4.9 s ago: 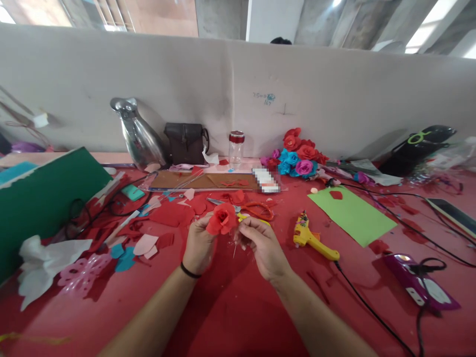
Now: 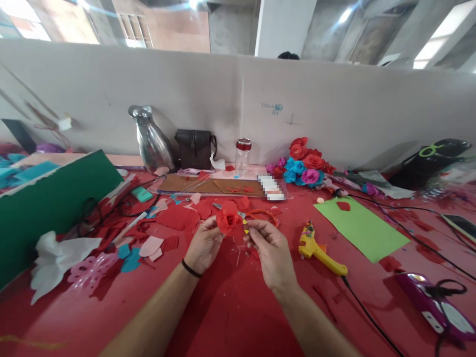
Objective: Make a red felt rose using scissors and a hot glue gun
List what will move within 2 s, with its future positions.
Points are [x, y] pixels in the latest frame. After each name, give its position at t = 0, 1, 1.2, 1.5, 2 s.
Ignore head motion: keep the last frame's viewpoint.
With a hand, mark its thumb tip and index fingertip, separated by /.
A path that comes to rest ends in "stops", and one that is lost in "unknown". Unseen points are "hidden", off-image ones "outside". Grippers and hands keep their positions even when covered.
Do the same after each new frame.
red felt rose: [228, 218] [234, 216] [237, 215] [239, 223] [226, 213]
left hand: [230, 226]/[226, 222] [236, 228]/[231, 231] [238, 232]/[233, 232] [243, 237]/[238, 231] [231, 225]/[227, 227]
right hand: [250, 230]/[249, 226] [241, 232]/[242, 230] [241, 232]/[241, 233] [241, 233]/[242, 232] [247, 227]/[248, 237]

